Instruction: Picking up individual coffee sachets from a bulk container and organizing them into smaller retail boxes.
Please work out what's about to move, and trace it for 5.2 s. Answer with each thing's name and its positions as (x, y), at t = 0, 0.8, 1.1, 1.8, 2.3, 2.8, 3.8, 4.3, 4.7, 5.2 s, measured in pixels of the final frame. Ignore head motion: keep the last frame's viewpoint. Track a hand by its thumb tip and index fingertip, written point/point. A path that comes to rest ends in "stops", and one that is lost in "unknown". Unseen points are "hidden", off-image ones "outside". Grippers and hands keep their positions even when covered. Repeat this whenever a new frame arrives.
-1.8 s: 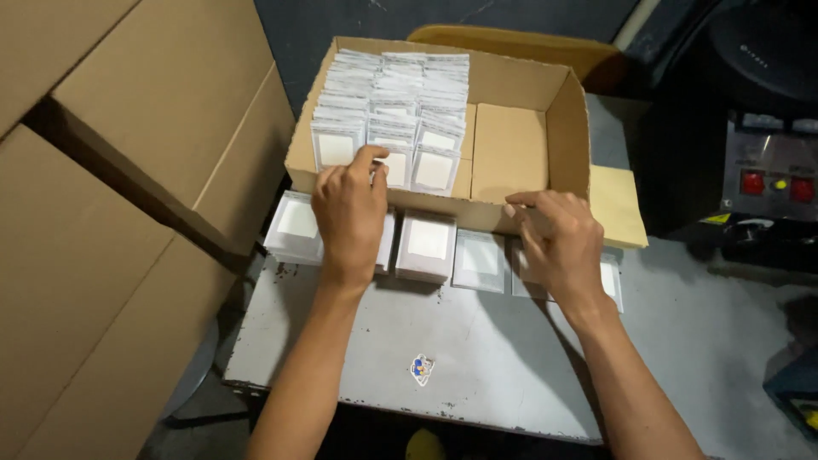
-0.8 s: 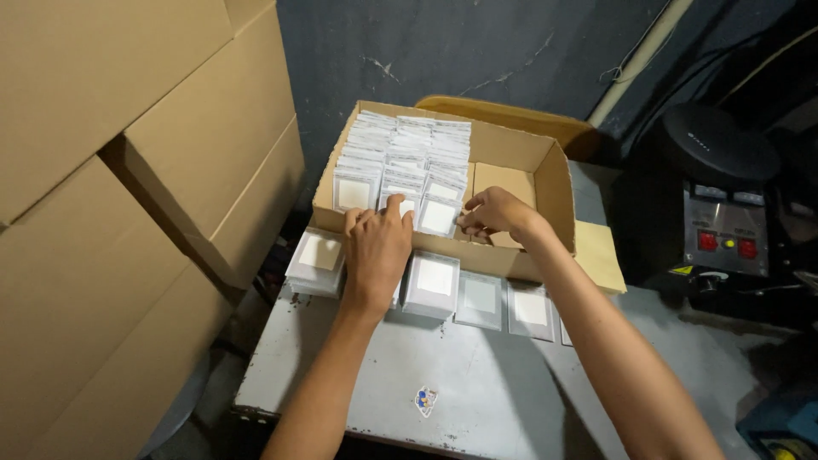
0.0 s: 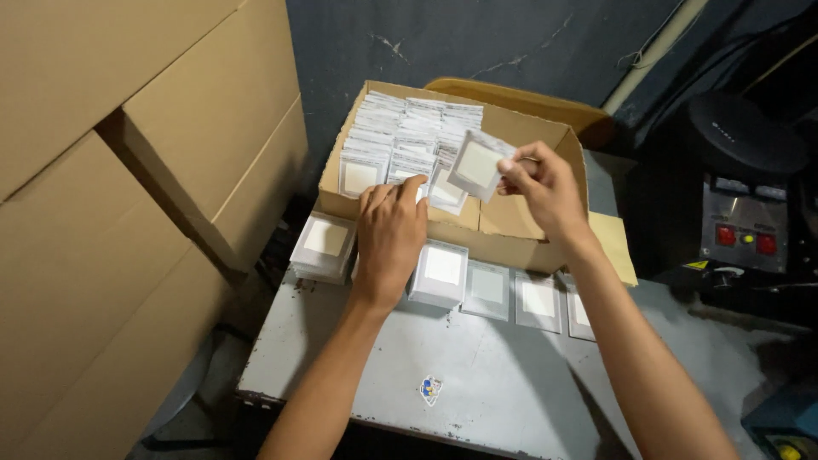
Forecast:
white coffee sachet bundle: (479, 165) (507, 268) (514, 283) (514, 272) (522, 252) (521, 237) (532, 250) (527, 253) (528, 249) (535, 248)
left hand: (426, 199)/(425, 182) (516, 250)/(506, 247) (522, 259)/(517, 257) (520, 245)/(516, 247) (522, 251)/(515, 219) (523, 269)/(510, 215) (524, 249)/(517, 246) (516, 245)/(513, 246) (518, 262)/(508, 258) (519, 254)/(511, 248)
right hand: (506, 164)/(511, 158) (529, 250)/(528, 247) (521, 265)/(520, 262) (533, 252)/(528, 253) (521, 263)/(519, 256) (524, 259)/(528, 240) (520, 260)/(525, 246) (519, 271)/(521, 255) (527, 257)/(529, 242) (526, 264)/(535, 244)

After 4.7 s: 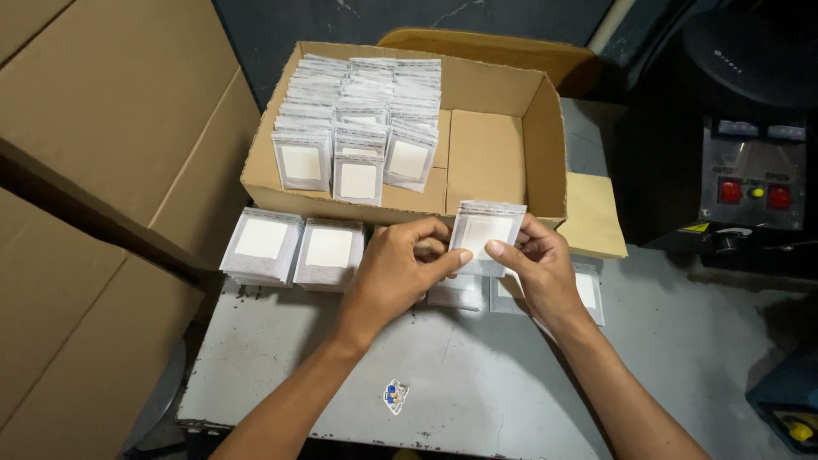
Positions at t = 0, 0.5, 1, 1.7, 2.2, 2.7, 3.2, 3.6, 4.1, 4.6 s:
white coffee sachet bundle: (484, 238) (492, 236) (486, 243) (489, 241) (475, 250) (474, 225) (469, 224) (465, 230) (476, 254) (473, 260)
left hand: (468, 256)/(459, 251) (467, 248)/(461, 239) (463, 235)/(457, 234) (477, 251)/(463, 224) (465, 252)/(448, 195) (468, 263)/(440, 183) (471, 267)/(441, 172) (465, 267)/(448, 182) (472, 292)/(467, 213) (473, 269)/(462, 253)
right hand: (485, 246)/(488, 226) (485, 254)/(497, 228) (480, 260)/(489, 230) (498, 260)/(513, 243) (498, 251)/(495, 259) (491, 253)/(504, 216) (484, 258)/(509, 219) (489, 247)/(506, 214) (491, 244)/(491, 248) (487, 243)/(488, 251)

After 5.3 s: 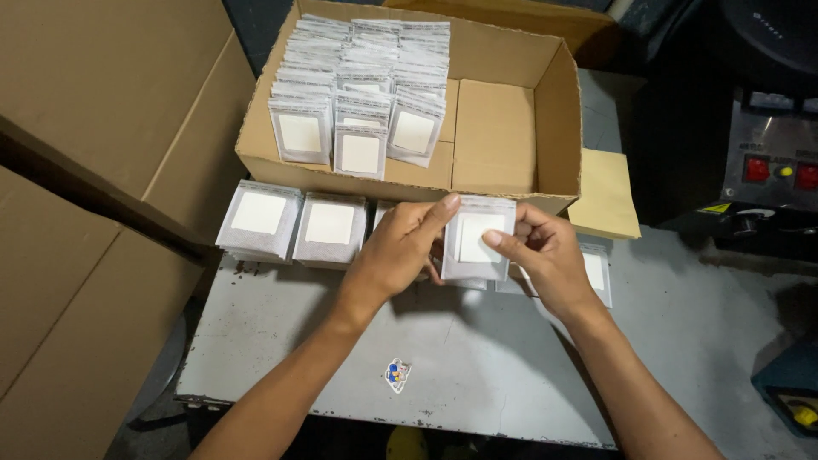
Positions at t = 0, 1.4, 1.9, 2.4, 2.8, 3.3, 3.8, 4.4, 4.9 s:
white coffee sachet bundle: (479, 239) (499, 239) (483, 255) (478, 253) (485, 242) (484, 236) (481, 225) (482, 244) (469, 253)
left hand: (460, 198)/(462, 241) (485, 273)/(483, 248) (476, 232)/(471, 225) (460, 217)/(467, 214) (486, 239)/(465, 196) (482, 240)/(457, 184) (467, 242)/(455, 179) (453, 212)/(439, 176) (458, 211)/(450, 195)
right hand: (490, 237)/(493, 235) (517, 217)/(525, 180) (491, 222)/(490, 225) (500, 215)/(495, 223) (490, 244)/(494, 198) (491, 236)/(496, 222) (495, 233)/(498, 225) (498, 243)/(498, 236) (490, 255)/(491, 236)

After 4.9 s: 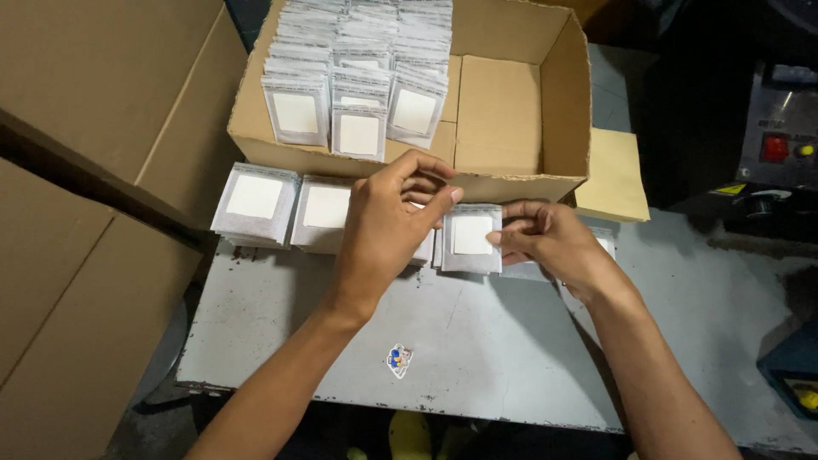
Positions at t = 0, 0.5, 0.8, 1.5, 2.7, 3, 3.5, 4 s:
left hand: (461, 193)/(454, 177) (461, 198)/(458, 182) (464, 199)/(460, 183) (465, 200)/(459, 184) (412, 142)/(418, 164) (341, 116)/(353, 126) (359, 150)/(367, 115) (357, 151)/(365, 119)
right hand: (493, 240)/(495, 220) (487, 240)/(496, 213) (486, 245)/(497, 215) (483, 241)/(498, 213) (504, 203)/(504, 199) (528, 191)/(517, 212) (491, 131)/(491, 117) (429, 106)/(448, 102)

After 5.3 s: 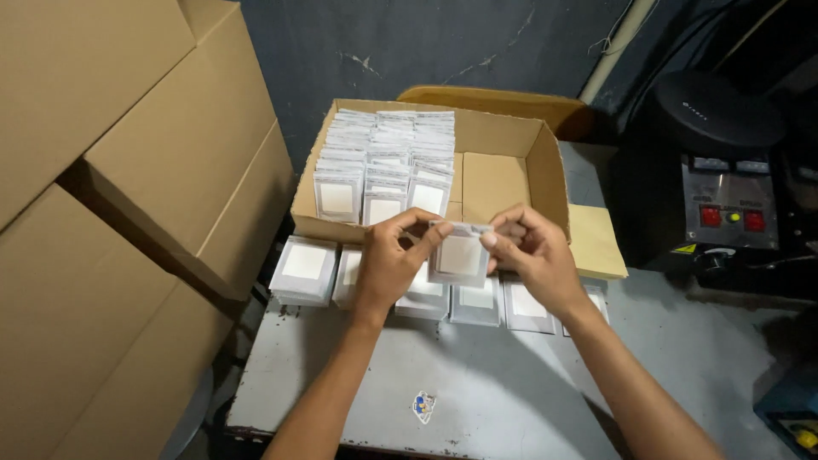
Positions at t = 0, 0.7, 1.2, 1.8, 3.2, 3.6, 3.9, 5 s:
white coffee sachet bundle: (459, 254) (489, 274) (497, 278) (487, 260) (480, 278) (480, 272) (471, 254) (490, 265)
left hand: (451, 225)/(447, 227) (497, 279)/(482, 266) (493, 285)/(483, 278) (475, 250)/(469, 246) (482, 284)/(479, 261) (480, 278)/(476, 254) (476, 256)/(466, 239) (481, 249)/(481, 256)
right hand: (486, 240)/(490, 227) (506, 263)/(505, 262) (512, 260)/(510, 257) (512, 256)/(511, 251) (510, 258)/(506, 258) (506, 261)/(503, 261) (500, 262)/(495, 263) (504, 268)/(502, 259)

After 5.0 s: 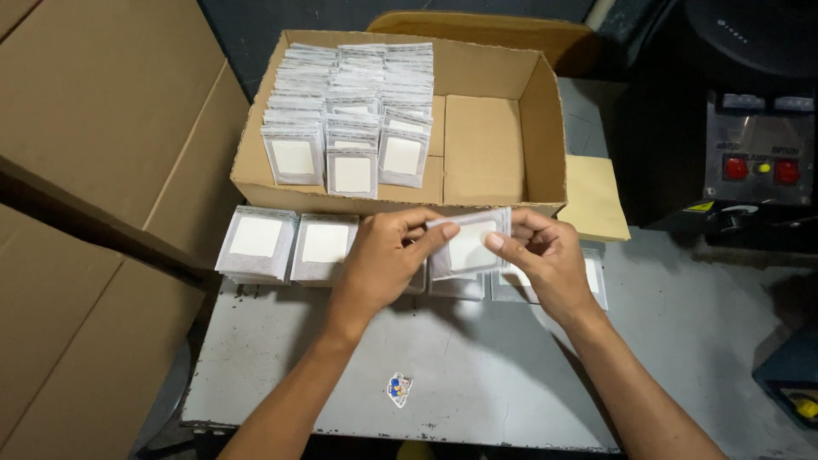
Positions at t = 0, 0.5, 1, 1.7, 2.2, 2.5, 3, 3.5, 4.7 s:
white coffee sachet bundle: (469, 244) (470, 256) (473, 260) (488, 247) (484, 249) (491, 244) (471, 223) (462, 220) (474, 258)
left hand: (458, 225)/(458, 231) (456, 225)/(465, 243) (454, 214)/(448, 203) (464, 278)/(464, 219) (466, 260)/(463, 201) (479, 278)/(470, 203) (455, 236)/(446, 208) (459, 225)/(449, 219) (470, 258)/(464, 206)
right hand: (487, 243)/(485, 232) (492, 227)/(483, 228) (484, 251)/(486, 241) (493, 237)/(499, 230) (491, 242)/(497, 235) (498, 234)/(504, 227) (502, 222)/(494, 219) (482, 236)/(481, 235) (498, 236)/(488, 231)

